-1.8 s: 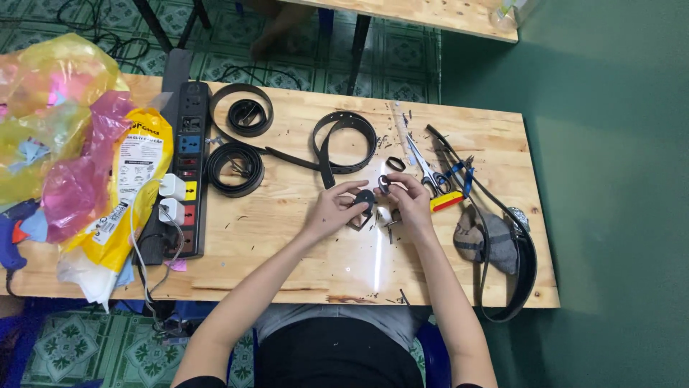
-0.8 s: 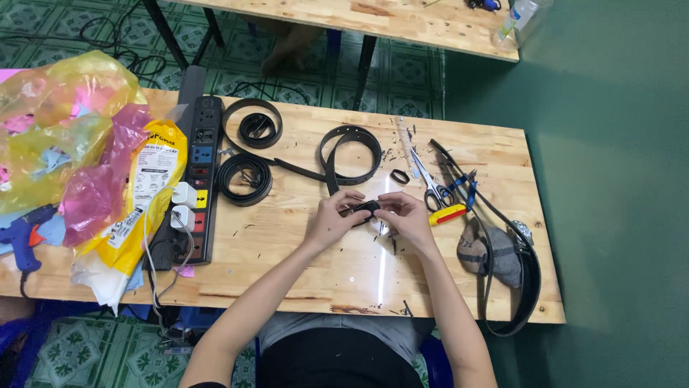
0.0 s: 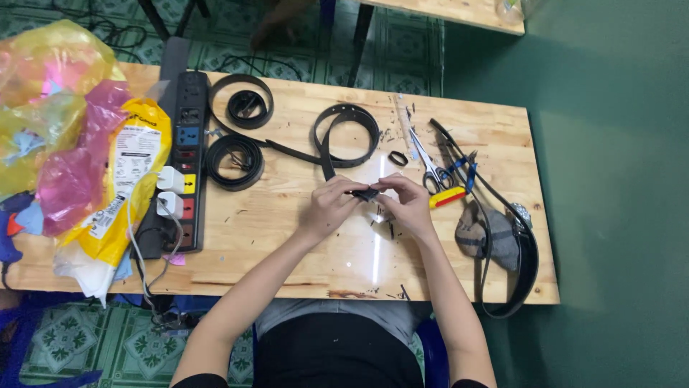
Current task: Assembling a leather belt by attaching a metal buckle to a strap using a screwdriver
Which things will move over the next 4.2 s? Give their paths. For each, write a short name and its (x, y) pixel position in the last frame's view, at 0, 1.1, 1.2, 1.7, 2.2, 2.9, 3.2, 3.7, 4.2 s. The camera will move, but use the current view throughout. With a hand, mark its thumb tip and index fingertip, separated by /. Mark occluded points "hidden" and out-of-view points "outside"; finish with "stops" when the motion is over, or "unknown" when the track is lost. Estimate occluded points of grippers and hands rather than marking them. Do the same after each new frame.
left hand: (365, 195)/(369, 188) (360, 192)/(362, 182) (361, 191)/(363, 181) (365, 196)/(364, 182) (366, 198)/(363, 183) (368, 196)/(365, 179) stops

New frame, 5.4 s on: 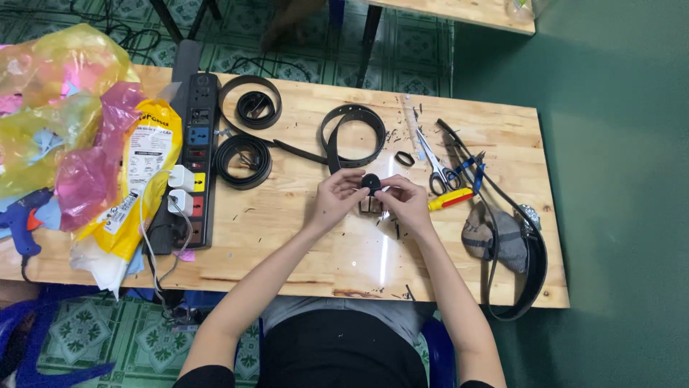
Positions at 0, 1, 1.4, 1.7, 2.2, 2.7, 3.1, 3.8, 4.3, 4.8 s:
metal buckle with black leather tab: (370, 196) (373, 204) (369, 209) (366, 211) (365, 212) (364, 213) (365, 212) (374, 210) stops
left hand: (368, 190)/(363, 170) (366, 186)/(366, 178) (364, 187)/(364, 181) (363, 189)/(365, 182) (364, 190)/(366, 184) (362, 191)/(369, 188) (358, 189)/(369, 189) (369, 197)/(371, 185) stops
right hand: (375, 195)/(378, 183) (374, 192)/(377, 183) (373, 197)/(377, 193) (368, 199)/(373, 192) (370, 198)/(373, 195) (369, 198)/(371, 199) (369, 196)/(369, 202) (364, 205)/(369, 192) (369, 202)/(375, 197) (378, 197)/(380, 190)

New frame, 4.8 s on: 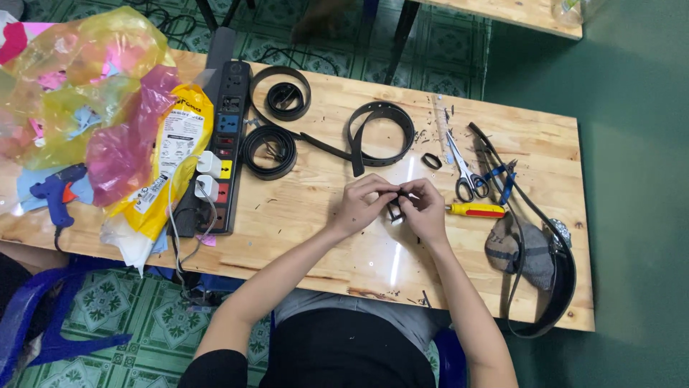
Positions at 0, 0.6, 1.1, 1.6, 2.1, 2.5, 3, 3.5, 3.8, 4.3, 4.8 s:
left hand: (397, 192)/(400, 187) (396, 192)/(396, 180) (371, 170)/(366, 164) (370, 171)/(358, 157) (391, 189)/(391, 176) stops

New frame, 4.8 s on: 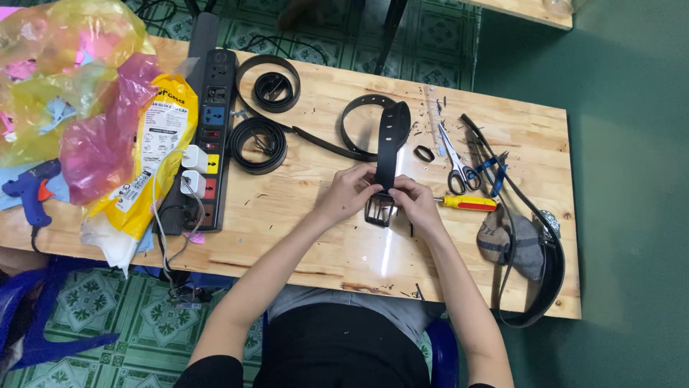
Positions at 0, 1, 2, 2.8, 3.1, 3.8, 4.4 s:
right hand: (389, 191)/(385, 189) (391, 186)/(394, 178) (391, 190)/(392, 189) (389, 188)/(391, 180) (391, 188)/(396, 179) (386, 191)/(398, 178) (391, 192)/(401, 168)

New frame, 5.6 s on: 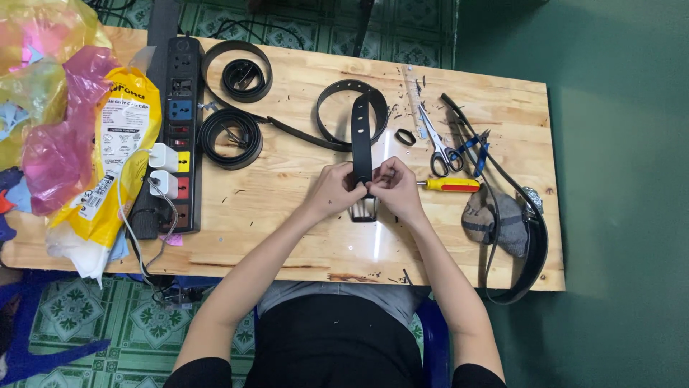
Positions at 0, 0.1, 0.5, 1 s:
metal buckle with black leather tab: (363, 207) (371, 203) (377, 202) (369, 193)
right hand: (365, 187)/(381, 175) (372, 183)/(387, 174) (377, 181)/(395, 175) (387, 164)/(399, 165)

